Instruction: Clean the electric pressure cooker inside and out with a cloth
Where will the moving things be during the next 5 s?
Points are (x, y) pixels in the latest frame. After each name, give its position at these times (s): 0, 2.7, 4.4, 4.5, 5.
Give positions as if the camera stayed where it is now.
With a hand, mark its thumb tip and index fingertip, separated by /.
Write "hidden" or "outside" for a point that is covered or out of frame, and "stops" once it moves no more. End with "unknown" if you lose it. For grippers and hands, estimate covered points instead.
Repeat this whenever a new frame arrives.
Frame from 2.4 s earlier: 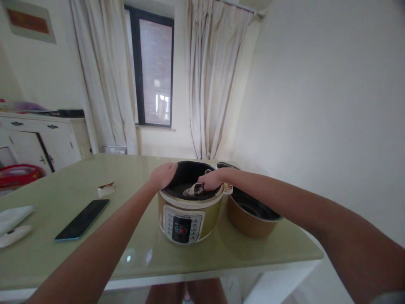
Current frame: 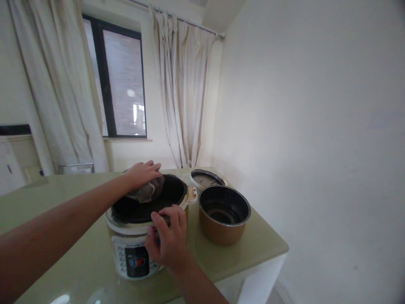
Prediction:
gray and beige cloth: (147, 189) (138, 210) (135, 214) (135, 215) (172, 191)
left hand: (153, 177)/(160, 179) (139, 212)/(144, 212) (153, 217)/(157, 216) (153, 217)/(157, 216) (170, 192)/(176, 186)

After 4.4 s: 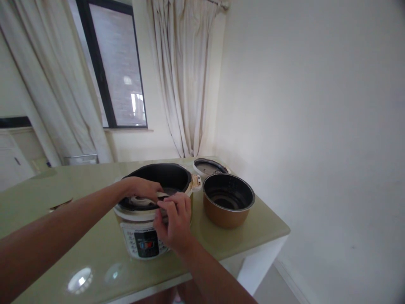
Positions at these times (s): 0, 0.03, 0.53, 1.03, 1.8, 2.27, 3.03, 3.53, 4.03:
gray and beige cloth: (142, 202) (142, 203) (176, 180) (146, 186) (170, 183) (167, 182) (161, 180) (142, 198) (174, 184)
left hand: (159, 205)/(163, 203) (159, 205)/(163, 203) (174, 180)/(179, 175) (140, 185)/(151, 174) (170, 178)/(172, 180) unknown

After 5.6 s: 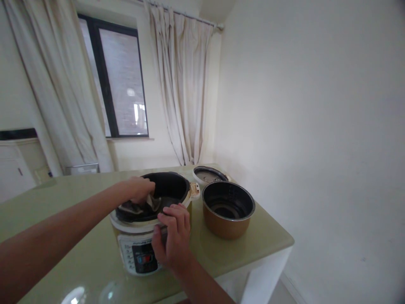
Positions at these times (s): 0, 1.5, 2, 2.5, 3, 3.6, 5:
gray and beige cloth: (142, 205) (159, 203) (151, 187) (154, 199) (164, 208) (159, 183) (152, 208)
left hand: (142, 202)/(152, 197) (172, 199)/(174, 201) (149, 184)/(156, 181) (158, 200)/(165, 195) (160, 214)/(165, 213) (155, 175)/(160, 174) (162, 205)/(172, 208)
right hand: (160, 229)/(158, 217) (160, 232)/(158, 218) (161, 231)/(158, 217) (166, 235)/(163, 220) stops

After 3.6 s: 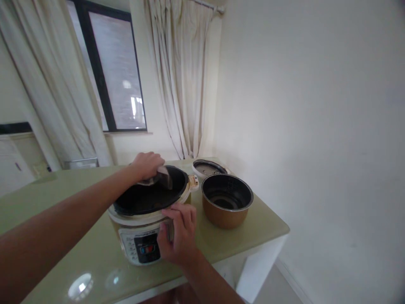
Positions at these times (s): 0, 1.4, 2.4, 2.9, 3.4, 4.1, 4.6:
gray and beige cloth: (158, 177) (152, 200) (136, 199) (165, 171) (164, 197) (156, 200) (154, 196)
left hand: (154, 169)/(160, 168) (162, 198)/(172, 200) (131, 163)/(141, 166) (141, 174)/(145, 173) (142, 172)/(144, 173) (137, 166)/(142, 177) (137, 167)/(141, 177)
right hand: (165, 226)/(163, 214) (165, 224)/(163, 214) (135, 209)/(132, 200) (150, 187)/(148, 188) (164, 199)/(164, 195) (167, 205)/(162, 210) (148, 192)/(149, 193)

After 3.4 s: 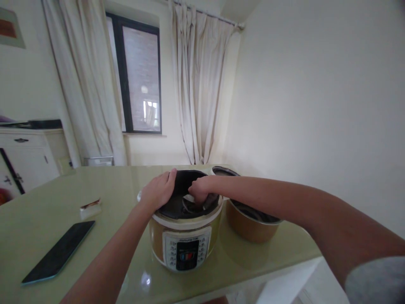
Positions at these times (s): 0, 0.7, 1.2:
gray and beige cloth: (192, 203) (189, 205) (182, 200)
right hand: (192, 204)/(192, 200) (200, 212)/(194, 216) (178, 195)/(177, 196)

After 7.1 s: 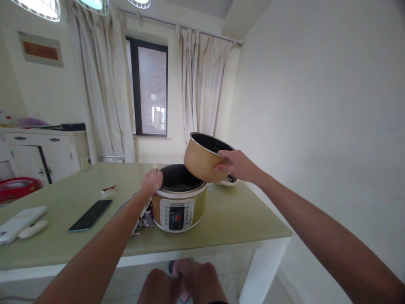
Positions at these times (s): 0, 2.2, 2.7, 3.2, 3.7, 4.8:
copper-colored inner pot: (209, 158) (182, 175) (182, 175) (182, 175) (182, 175) hidden
pressure cooker lid: (227, 180) (223, 178) (248, 170) (236, 167) (200, 154) (181, 174)
left hand: (159, 172)/(162, 174) (162, 165)/(168, 167) (163, 166)/(167, 170) (206, 158)/(203, 160) (172, 157)/(172, 149) (149, 174)/(159, 171)
right hand: (215, 168)/(220, 166) (226, 182)/(228, 183) (264, 174)/(267, 178) (260, 151)/(257, 153) (226, 155)/(222, 149) (208, 170)/(197, 162)

